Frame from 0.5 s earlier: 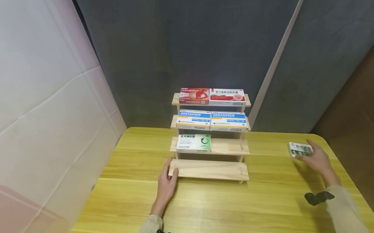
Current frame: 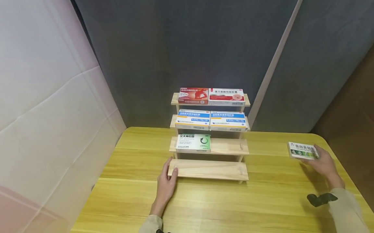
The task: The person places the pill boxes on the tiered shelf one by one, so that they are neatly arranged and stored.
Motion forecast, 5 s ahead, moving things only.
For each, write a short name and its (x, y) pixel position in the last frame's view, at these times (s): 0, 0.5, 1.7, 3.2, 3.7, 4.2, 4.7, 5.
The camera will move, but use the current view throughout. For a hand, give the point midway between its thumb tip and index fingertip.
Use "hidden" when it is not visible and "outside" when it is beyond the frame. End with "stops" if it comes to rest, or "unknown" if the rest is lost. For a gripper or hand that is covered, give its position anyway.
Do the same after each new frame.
white pill box with green picture band: (304, 151) (305, 151) (296, 150) (293, 151) (294, 150) (292, 148) (290, 146) (289, 145)
right hand: (300, 151) (301, 154) (294, 157) (295, 159) (296, 159) (294, 157) stops

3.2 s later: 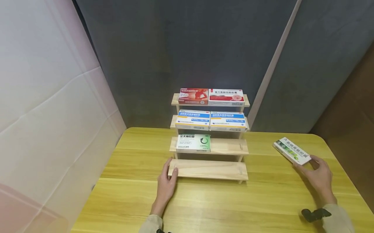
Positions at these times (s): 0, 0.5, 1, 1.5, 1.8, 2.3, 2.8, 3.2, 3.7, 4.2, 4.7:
white pill box with green picture band: (292, 151) (293, 150) (291, 148) (289, 146) (288, 145) (287, 143) (286, 145) (284, 147) (276, 151) (261, 152) (253, 152)
right hand: (294, 159) (295, 159) (293, 157) (291, 156) (291, 155) (290, 153) (290, 155) (288, 158) (283, 160) (269, 159) (260, 156)

